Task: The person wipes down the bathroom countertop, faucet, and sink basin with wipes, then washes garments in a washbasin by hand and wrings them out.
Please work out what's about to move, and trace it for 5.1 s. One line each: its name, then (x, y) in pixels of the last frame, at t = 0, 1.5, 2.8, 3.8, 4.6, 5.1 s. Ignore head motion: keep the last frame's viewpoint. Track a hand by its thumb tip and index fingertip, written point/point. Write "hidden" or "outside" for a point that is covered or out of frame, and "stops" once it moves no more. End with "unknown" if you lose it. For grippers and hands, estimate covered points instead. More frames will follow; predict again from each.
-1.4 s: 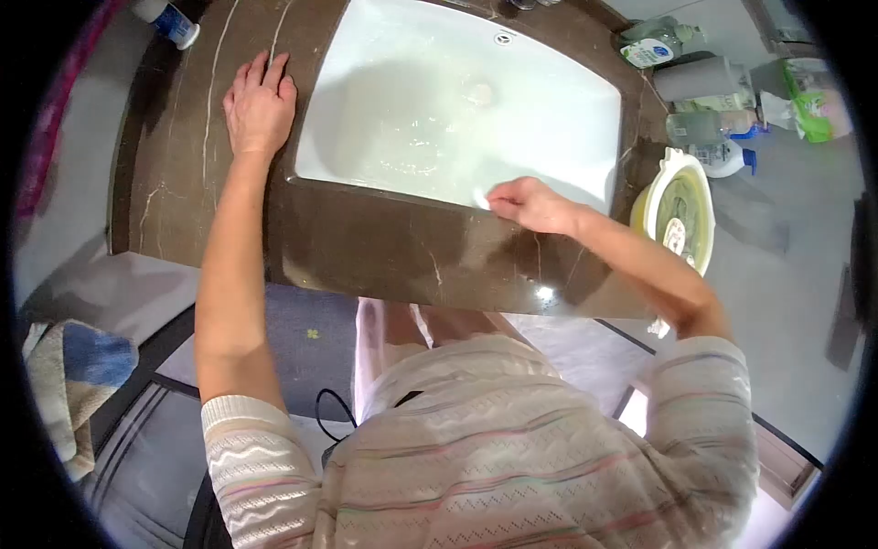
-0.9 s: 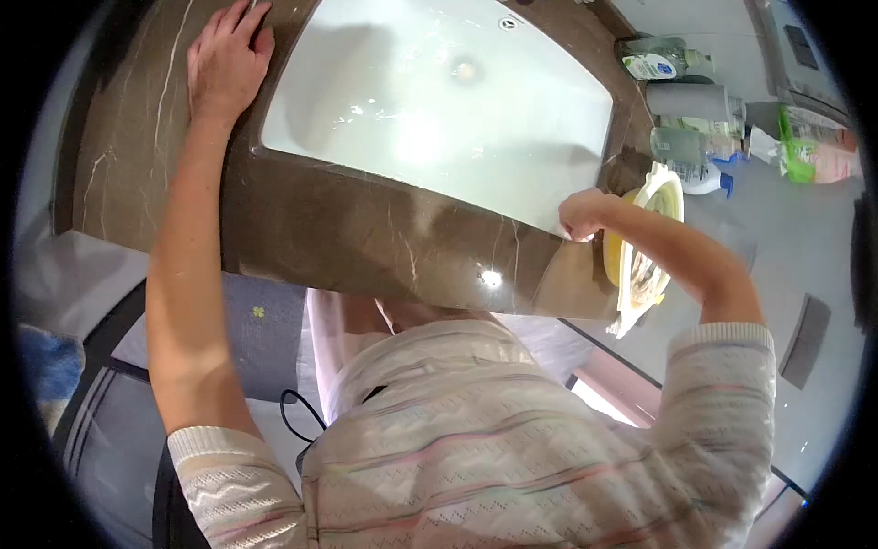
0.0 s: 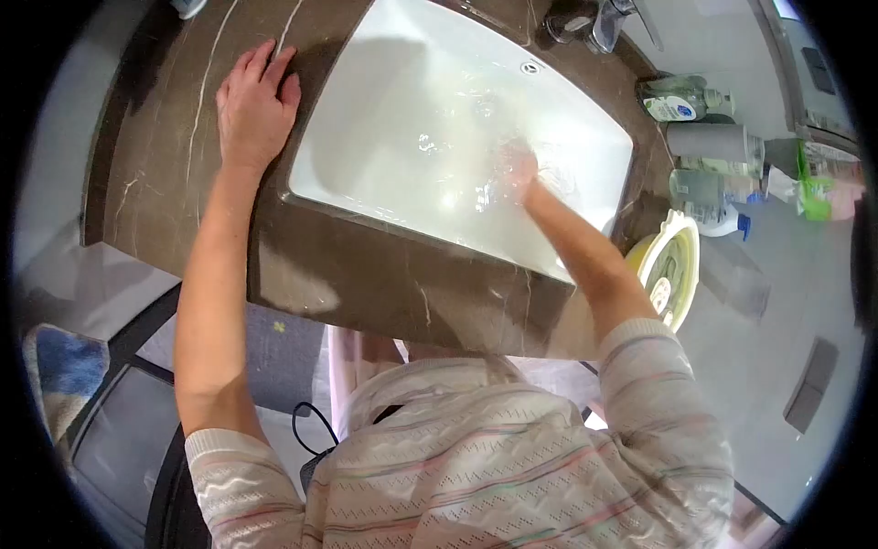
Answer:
white wet wipe: hidden hidden (407, 116) (463, 148) (409, 169) (364, 190)
white wet wipe: hidden hidden hidden (468, 163) (395, 209) (328, 256)
left hand: (287, 77)/(287, 49) (289, 79)/(287, 49) (289, 79)/(286, 50) (453, 99)/(494, 118) (454, 112)/(458, 142) (351, 218)/(382, 147)
right hand: (502, 148)/(494, 144) (530, 180)/(528, 171) (398, 141)/(387, 113) (481, 143)/(479, 115) (529, 240)/(529, 229) (390, 180)/(383, 177)

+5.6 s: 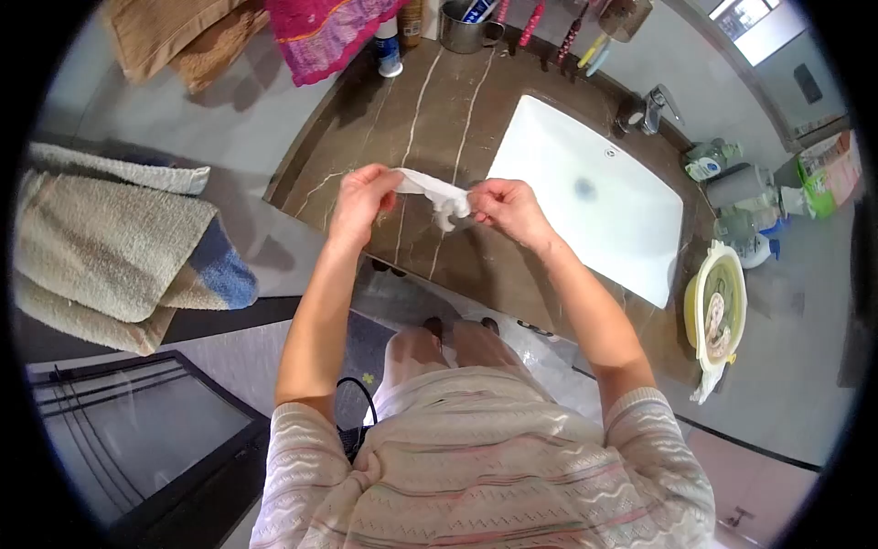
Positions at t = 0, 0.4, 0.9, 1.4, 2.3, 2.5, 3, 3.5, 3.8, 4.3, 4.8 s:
white wet wipe: (428, 188) (407, 171) (398, 173) (387, 172) (398, 181) (392, 178) (385, 161) stops
white wet wipe: (447, 215) (427, 213) (427, 213) (427, 213) (427, 213) (427, 213) (431, 222) (396, 233) (409, 215) (439, 200) (445, 203)
left hand: (398, 174)/(402, 182) (407, 152)/(402, 161) (365, 145)/(364, 149) (335, 143)/(339, 142) (372, 199)/(374, 179) (350, 183)/(356, 165) (430, 228)/(424, 216) (381, 229)/(387, 218) (385, 208)/(390, 200) (421, 202)/(427, 189) (431, 176)/(444, 165)
right hand: (473, 198)/(468, 198) (416, 198)/(419, 184) (440, 173)/(431, 169) (430, 187)/(424, 183) (416, 164)/(420, 159) (430, 139)/(430, 136) (422, 190)/(419, 180) (420, 181)/(406, 193) (439, 196)/(433, 193) (467, 200)/(476, 196) (459, 195)/(456, 182)

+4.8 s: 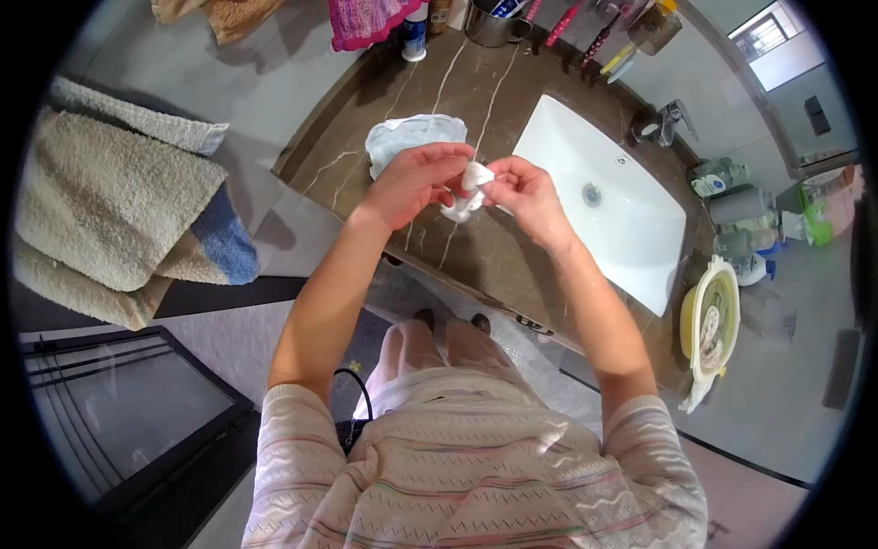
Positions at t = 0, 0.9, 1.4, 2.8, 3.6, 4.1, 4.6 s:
white wet wipe: (414, 140) (414, 140) (414, 140) (414, 140) (487, 71) (542, 71) (476, 224)
white wet wipe: (469, 191) (492, 171) (482, 182) (478, 164) (486, 79) (544, 76) (466, 227)
left hand: (460, 162)/(472, 153) (470, 165)/(472, 166) (487, 163)/(484, 160) (436, 175)/(433, 136) (351, 169)/(352, 153) stops
right hand: (484, 184)/(480, 172) (521, 175)/(517, 171) (529, 149)/(525, 166) (529, 140)/(523, 141) (466, 103)/(465, 79) (514, 77)/(527, 65) (436, 278)/(434, 234)

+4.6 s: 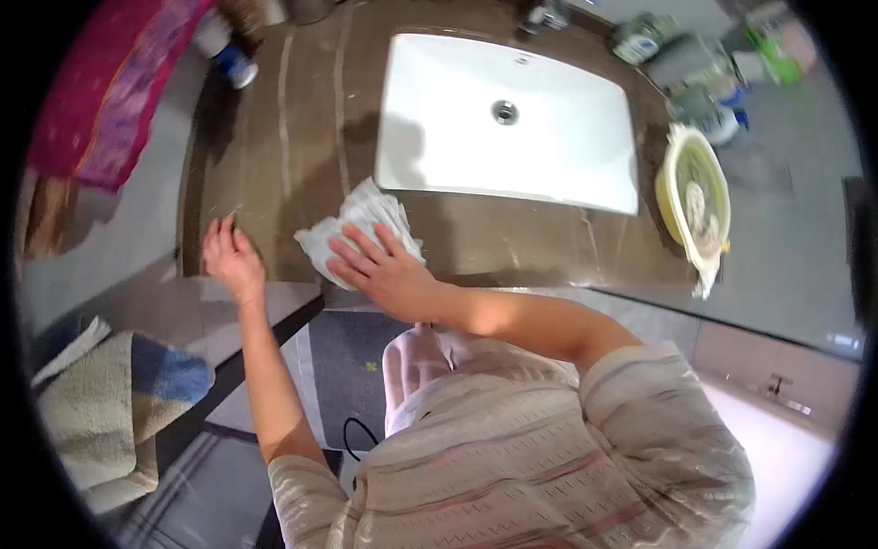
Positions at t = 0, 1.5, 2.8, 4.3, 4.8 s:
white wet wipe: (361, 231) (552, 262) outside (613, 49) (655, 98)
white wet wipe: (361, 231) (512, 233) (489, 8) (581, 47) (639, 96)
left hand: (237, 232)/(229, 215) (547, 249)/(529, 214) (512, 25)/(507, 10) (581, 68)/(599, 49) (646, 124)/(653, 113)
right hand: (362, 293)/(333, 256) (622, 237)/(627, 216) (625, 236)/(626, 211) (703, 258)/(688, 251) (692, 271)/(684, 261)

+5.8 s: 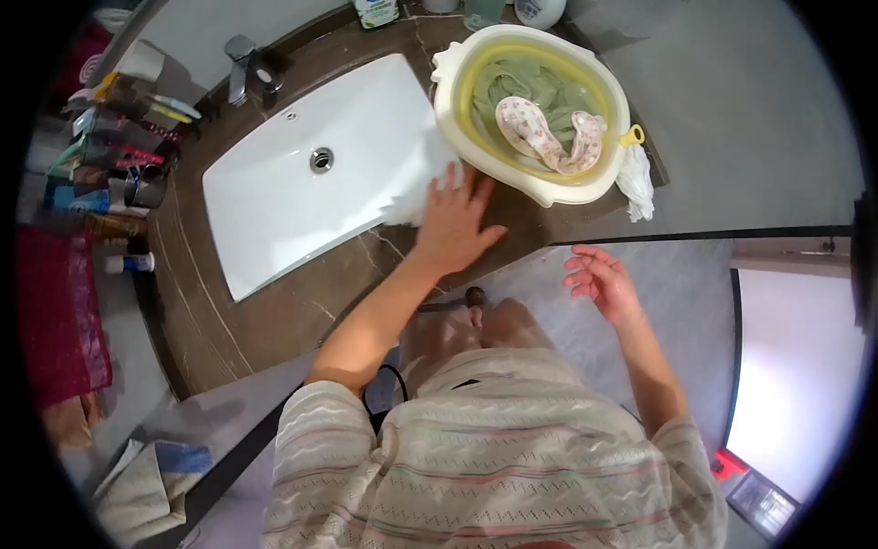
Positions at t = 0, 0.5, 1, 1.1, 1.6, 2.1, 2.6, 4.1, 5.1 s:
white wet wipe: (418, 196) (270, 278) (270, 271) (334, 249) (261, 290) (271, 242) (259, 193) (313, 210) (438, 272)
white wet wipe: (418, 196) (270, 278) (270, 271) (334, 249) (261, 290) (271, 242) (259, 193) (313, 210) (438, 272)
left hand: (501, 226)/(487, 179) (303, 280)/(288, 258) (288, 260)/(287, 237) (368, 261)/(375, 232) (314, 320)/(289, 282) (253, 231)/(254, 209) (256, 182)/(265, 171) (296, 203)/(314, 187) (406, 248)/(387, 225)
right hand: (587, 256)/(574, 249) (556, 250)/(545, 244) (480, 257)/(474, 256) (474, 258)/(468, 257) (451, 249)/(444, 249) (270, 249)/(272, 235) (278, 196)/(271, 183) (314, 219)/(322, 193) (489, 253)/(483, 236)

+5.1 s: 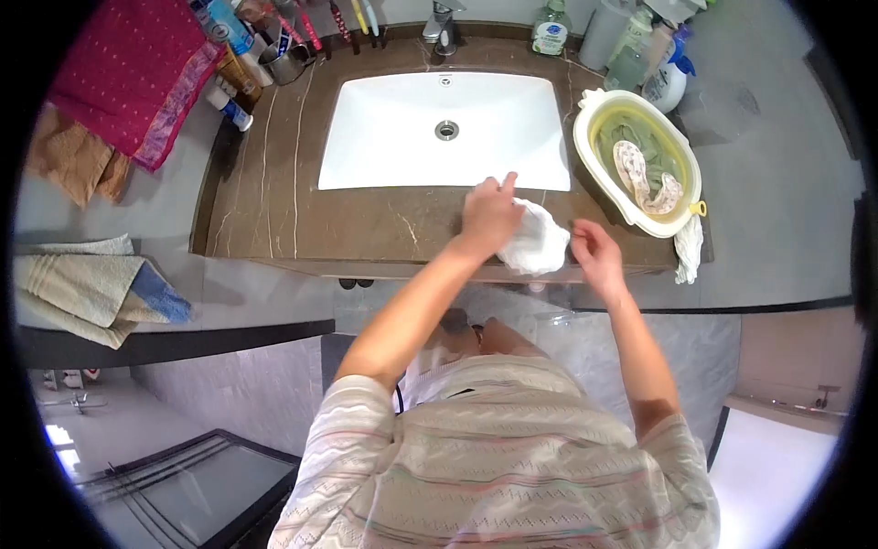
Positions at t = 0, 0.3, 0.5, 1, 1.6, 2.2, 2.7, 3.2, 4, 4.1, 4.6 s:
white wet wipe: (532, 237) (511, 230) (409, 206) (378, 222) (282, 162) (299, 110) (414, 55) (422, 52) (467, 55) (475, 46) (499, 43)
white wet wipe: (532, 237) (511, 230) (409, 206) (378, 222) (282, 162) (299, 110) (414, 55) (422, 52) (467, 55) (475, 46) (499, 43)
left hand: (517, 206)/(511, 182) (552, 263)/(548, 220) (463, 219)/(442, 181) (427, 244)/(412, 204) (318, 146)/(295, 134) (334, 100)/(315, 87) (444, 60)/(436, 42) (426, 53)/(433, 36) (471, 67)/(468, 57) (486, 58)/(479, 47) (516, 59)/(504, 42)
right hand: (575, 241)/(574, 229) (584, 248)/(579, 242) (586, 232)/(579, 228) (533, 190)/(530, 183) (536, 203)/(536, 182) (536, 202)/(537, 184) (536, 202)/(538, 185) (535, 200)/(535, 184) (537, 202)/(537, 184) (536, 203)/(538, 184) (541, 139)/(538, 130)

